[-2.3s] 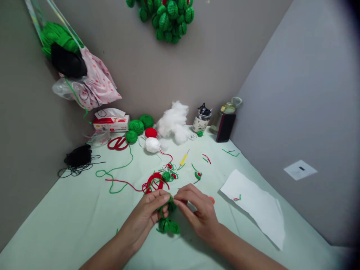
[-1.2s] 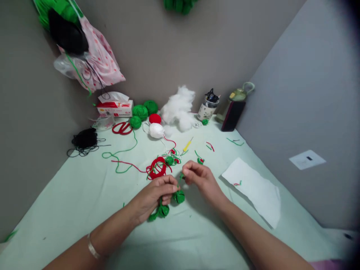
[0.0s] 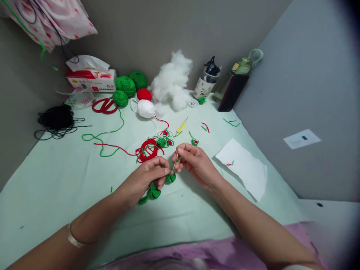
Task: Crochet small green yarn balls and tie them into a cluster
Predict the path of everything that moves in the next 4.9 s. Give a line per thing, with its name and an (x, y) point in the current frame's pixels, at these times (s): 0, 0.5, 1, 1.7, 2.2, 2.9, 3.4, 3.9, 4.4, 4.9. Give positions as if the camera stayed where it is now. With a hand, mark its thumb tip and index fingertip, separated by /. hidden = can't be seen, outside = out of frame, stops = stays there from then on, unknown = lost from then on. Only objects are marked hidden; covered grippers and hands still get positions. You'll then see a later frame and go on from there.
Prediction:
green crocheted ball cluster: (159, 187) (158, 186) (157, 186) (160, 187) (158, 185) (150, 189) (151, 187) (153, 188) (154, 185) (157, 186)
thin metal yarn needle: (175, 163) hidden hidden hidden hidden hidden hidden hidden (173, 155) (168, 157)
left hand: (172, 169)/(167, 171) (169, 166)/(166, 169) (169, 165)/(167, 171) (170, 170)/(165, 172) (169, 162)/(165, 164) (162, 165)/(171, 166) (165, 154)/(166, 165) (172, 163)/(167, 170) (163, 157)/(166, 158) (162, 164)/(174, 155)
right hand: (176, 148)/(178, 157) (183, 147)/(180, 145) (169, 162)/(168, 165) (179, 156)/(175, 161) (175, 159)/(172, 163) (177, 157)/(175, 161) (171, 164)/(164, 164) (169, 167)/(165, 159) (173, 161)/(172, 165) (171, 161)/(168, 166)

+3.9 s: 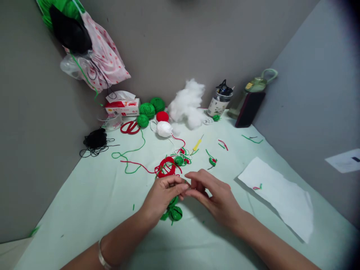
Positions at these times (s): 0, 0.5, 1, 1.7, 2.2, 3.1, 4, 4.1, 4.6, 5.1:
green crocheted ball cluster: (173, 209) (174, 206) (177, 207) (177, 207) (178, 205) (184, 177) (181, 179) (182, 180) (182, 178) (174, 196)
thin metal yarn needle: hidden (191, 176) (187, 177) (188, 178) (187, 177) (187, 177) (187, 178) stops
left hand: (191, 184)/(187, 191) (182, 177)/(185, 178) (181, 185)/(192, 175) (179, 185)/(191, 174) (179, 183)/(188, 176) (179, 185)/(189, 175) (179, 185)/(187, 180) (179, 186)/(188, 180) (179, 185)/(188, 182) (179, 179)/(181, 181)
right hand: (189, 188)/(185, 180) (192, 181)/(191, 186) (190, 182)/(187, 187) (189, 181)/(185, 188) (189, 181)/(187, 189) (188, 178)/(189, 187) (184, 179)/(188, 189) (184, 179)/(187, 189) (184, 180)/(187, 190) (187, 182)/(188, 189)

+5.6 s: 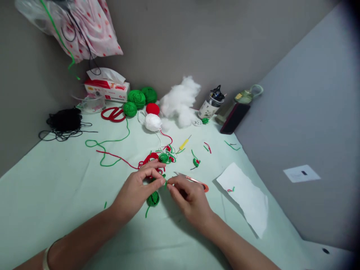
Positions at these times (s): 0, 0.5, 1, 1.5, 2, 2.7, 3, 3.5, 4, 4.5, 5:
green crocheted ball cluster: (154, 197) (154, 193) (155, 191) (155, 191) (156, 198) (157, 200) (157, 198) (157, 190) stops
thin metal yarn needle: (167, 182) (169, 179) (171, 178) (171, 180) (177, 177) (180, 177) (179, 176) (174, 176) (168, 178) stops
left hand: (164, 177)/(162, 186) (163, 176)/(158, 184) (158, 168)/(156, 176) (157, 166)/(156, 164) (167, 187)/(171, 174) (168, 184)/(169, 174) (167, 190)/(167, 182) (163, 183)/(169, 173) (164, 181)/(168, 170) (165, 185)/(166, 173) (166, 185)/(167, 172)
right hand: (170, 186)/(168, 191) (173, 182)/(170, 187) (174, 180)/(172, 184) (173, 181)/(171, 185) (178, 176)/(179, 179) (181, 173)/(182, 176) (180, 173)/(180, 172) (180, 176)/(173, 173) (177, 181)/(168, 180) (174, 184)/(169, 186) (175, 184)/(168, 185)

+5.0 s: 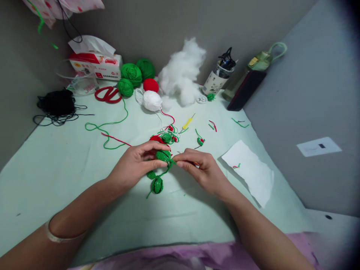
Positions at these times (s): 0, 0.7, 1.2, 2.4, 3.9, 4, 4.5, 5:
green crocheted ball cluster: (160, 170) (162, 171) (164, 172) (167, 176) (166, 180) stops
thin metal yarn needle: (172, 159) (175, 161) hidden (182, 155) (176, 159) stops
left hand: (168, 164)/(169, 151) (172, 168)/(172, 156) (175, 167)/(171, 158) (177, 169)/(179, 159) (175, 167)/(175, 166) (174, 168)/(175, 167) (173, 166)/(173, 167) (174, 167)/(172, 168)
right hand: (178, 163)/(170, 164) (173, 163)/(176, 167) (176, 162)/(174, 162) (182, 151)/(183, 156) (177, 155)/(178, 158) stops

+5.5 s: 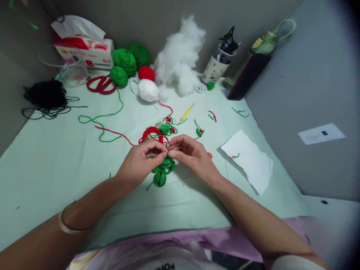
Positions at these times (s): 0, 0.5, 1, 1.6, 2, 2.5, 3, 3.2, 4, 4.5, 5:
thin metal yarn needle: hidden hidden hidden hidden hidden (173, 149) (173, 145) (173, 143) (178, 142) (174, 146) (173, 149)
left hand: (168, 155)/(167, 155) (162, 155)/(163, 157) (166, 153)/(165, 157) (166, 158)/(165, 160) (174, 158)/(167, 152) (170, 155)/(171, 151) (168, 156)/(173, 150) (170, 156)/(174, 152) (172, 160)/(172, 154) (172, 153)/(169, 155) (175, 158)/(168, 155)
right hand: (167, 154)/(171, 148) (167, 163)/(169, 154) (168, 157)/(169, 159) (171, 160)/(173, 163) (177, 156)/(177, 159) (177, 154)/(177, 156) (173, 147)/(177, 151) (172, 147)/(176, 148) (178, 143)/(181, 133) (174, 147)/(174, 143) (173, 147)/(173, 146)

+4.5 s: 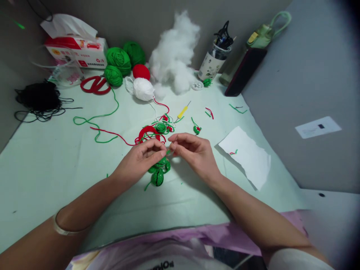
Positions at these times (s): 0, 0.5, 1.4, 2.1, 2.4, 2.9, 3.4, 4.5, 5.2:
green crocheted ball cluster: (159, 169) (160, 169) (162, 169) (162, 171) (162, 169) (160, 167) (159, 165) (157, 161) (157, 162)
left hand: (168, 152)/(166, 154) (171, 157)/(165, 154) (165, 157)/(162, 156) (164, 158)/(161, 158) (163, 157)/(160, 156) (163, 150)/(161, 147) (167, 157)/(162, 145) (164, 151)/(157, 140) (164, 153)/(160, 142)
right hand: (170, 146)/(170, 142) (169, 146)/(169, 144) (167, 148)/(167, 148) (167, 151)/(165, 149) (167, 150)/(166, 149) (168, 147)/(167, 146) (173, 143)/(170, 144) (173, 141)/(172, 144) (167, 151)/(167, 147)

